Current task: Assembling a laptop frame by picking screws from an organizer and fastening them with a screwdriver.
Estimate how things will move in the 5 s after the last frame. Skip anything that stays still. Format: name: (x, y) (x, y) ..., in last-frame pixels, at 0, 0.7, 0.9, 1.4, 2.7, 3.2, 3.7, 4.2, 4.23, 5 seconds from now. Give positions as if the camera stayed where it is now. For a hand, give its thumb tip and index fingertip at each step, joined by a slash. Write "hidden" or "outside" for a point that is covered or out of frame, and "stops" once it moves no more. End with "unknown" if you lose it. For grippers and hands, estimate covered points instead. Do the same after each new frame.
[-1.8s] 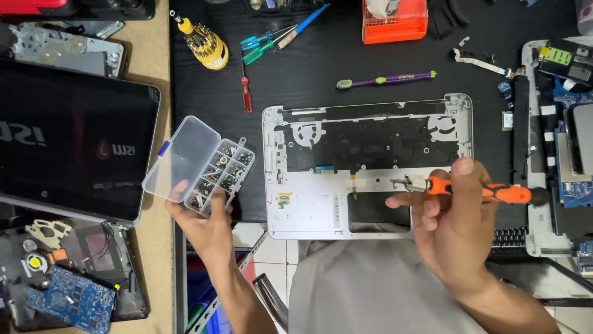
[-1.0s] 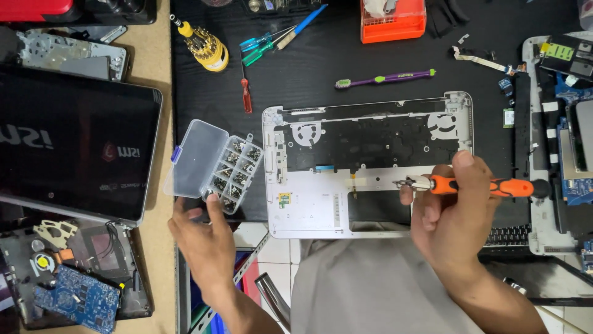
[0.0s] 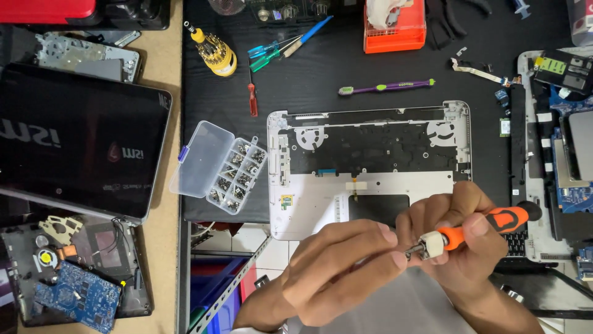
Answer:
orange and black screwdriver: (474, 229) (480, 229) (490, 227) (454, 206) (479, 215) (450, 211) (363, 204) (299, 200) (298, 201) (344, 193)
left hand: (399, 262)/(396, 254) (420, 256)/(411, 241) (428, 247)/(410, 229) (409, 217)/(411, 214) (403, 218)/(413, 205) (381, 211)/(389, 213) (322, 207)/(329, 209) (224, 202)/(221, 194) (225, 201)/(221, 194) (199, 196)/(173, 197)
right hand: (468, 217)/(457, 232) (476, 213)/(441, 229) (481, 213)/(448, 230) (443, 183)/(430, 204) (443, 203)/(437, 236) (426, 202)/(421, 237) (383, 187)/(386, 232) (345, 175)/(349, 215) (345, 175)/(346, 214) (382, 182)/(373, 198)

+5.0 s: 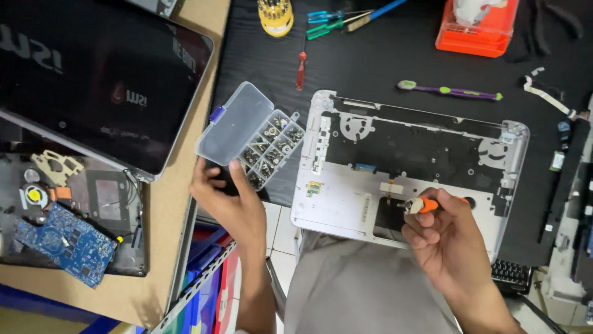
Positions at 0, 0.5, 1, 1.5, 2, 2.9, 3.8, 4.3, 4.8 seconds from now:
clear plastic screw organizer box with purple latch: (253, 137) (256, 134) (240, 135) (402, 162) (507, 217) (501, 224) (492, 226) (491, 222) (489, 220)
orange and black screwdriver: (439, 204) (524, 213) (483, 203) (534, 184) stops
left hand: (233, 165)/(202, 159) (226, 149)/(229, 158) (215, 148)/(221, 153) (378, 148)/(377, 157) (489, 187)/(477, 180) (477, 255)/(475, 243) (471, 252)/(470, 237) (470, 253)/(470, 235) (465, 245)/(469, 242)
right hand: (439, 193)/(427, 207) (501, 211)/(497, 192) (440, 231)/(456, 198) (523, 247)/(519, 208) outside/(545, 204) outside/(558, 237) (580, 241)/(544, 228) (576, 233)/(541, 217) (573, 228)/(535, 212)

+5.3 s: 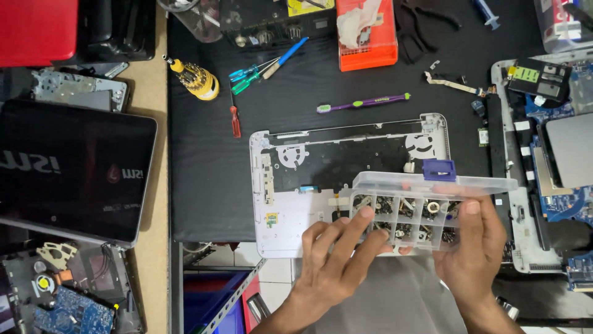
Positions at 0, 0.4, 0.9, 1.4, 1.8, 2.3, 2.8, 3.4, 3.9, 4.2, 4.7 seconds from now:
clear plastic screw organizer box with purple latch: (415, 212) (418, 213) (422, 214) (422, 217) (416, 215) (406, 212) (406, 212) (404, 212) (402, 211) stops
left hand: (386, 240)/(382, 229) (393, 247)/(379, 239) (397, 244)/(381, 241) (394, 245)/(379, 254) (389, 243)/(382, 230) (387, 242)/(373, 230) (382, 245)/(359, 232) (377, 234)/(364, 225) (384, 239)/(366, 230) (382, 235)/(365, 241) (377, 240)/(368, 224)
right hand: (471, 202)/(444, 194) (473, 205)/(447, 189) (481, 206)/(453, 198) (479, 207)/(454, 206) (472, 208)/(446, 205) (456, 205)/(430, 196) (456, 206)/(433, 200) (454, 209)/(430, 198) (451, 208)/(426, 196) stops

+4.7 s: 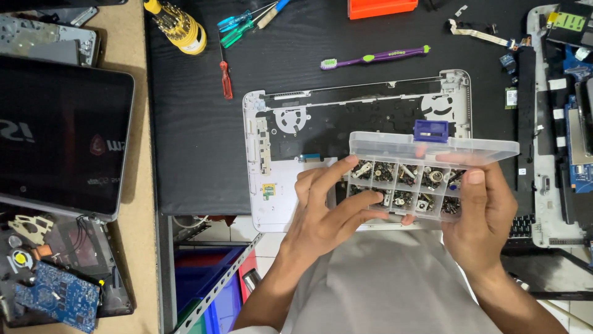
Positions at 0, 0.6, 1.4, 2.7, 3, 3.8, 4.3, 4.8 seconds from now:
left hand: (388, 212)/(379, 194) (391, 214)/(379, 192) (395, 214)/(376, 211) (397, 213)/(372, 201) (396, 214)/(372, 199) (392, 212)/(369, 207) (394, 219)/(369, 214) (395, 214)/(369, 203)

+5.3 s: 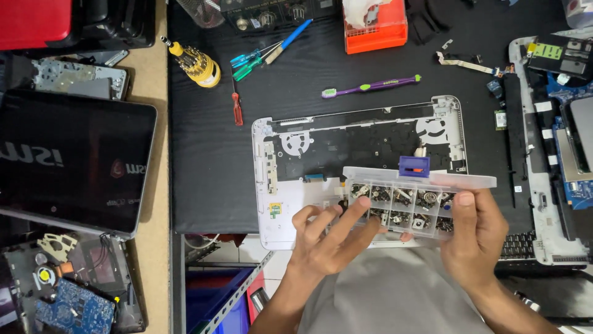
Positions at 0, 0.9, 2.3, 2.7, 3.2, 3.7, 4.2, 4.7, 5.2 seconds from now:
clear plastic screw organizer box with purple latch: (410, 202) (417, 209) (391, 207) (383, 214) (400, 199) (415, 201) (417, 204) (416, 203) (414, 210)
left hand: (378, 219)/(376, 223) (360, 217)/(376, 224) (331, 217)/(350, 211) (342, 215)/(342, 221) (356, 208)/(361, 209) (351, 218)/(359, 220) (349, 220)/(356, 221) (346, 217)/(361, 219) (356, 224)/(365, 239)
right hand: (467, 197)/(445, 193) (476, 205)/(452, 190) (443, 210)/(425, 193) (433, 216)/(410, 199) (452, 197)/(426, 187) (467, 197)/(441, 187) (469, 200)/(442, 192) (468, 201)/(444, 187) (468, 205)/(441, 200)

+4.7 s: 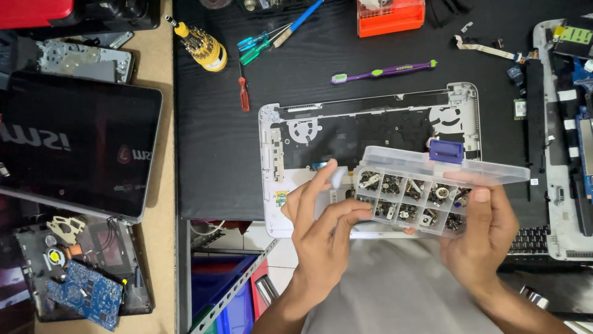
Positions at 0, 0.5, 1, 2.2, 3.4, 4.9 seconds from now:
clear plastic screw organizer box with purple latch: (426, 192) (424, 200) (420, 198) (378, 192) (404, 186) (234, 163)
left hand: (353, 204)/(369, 207) (364, 211)/(373, 228) (358, 210)/(372, 223) (333, 198)/(343, 205) (360, 206)/(365, 205) (194, 185)/(205, 176)
right hand: (482, 191)/(456, 177) (482, 195)/(453, 190) (474, 194)/(446, 184) (424, 191)/(411, 170) (461, 182)/(445, 164) (453, 174)/(460, 174)

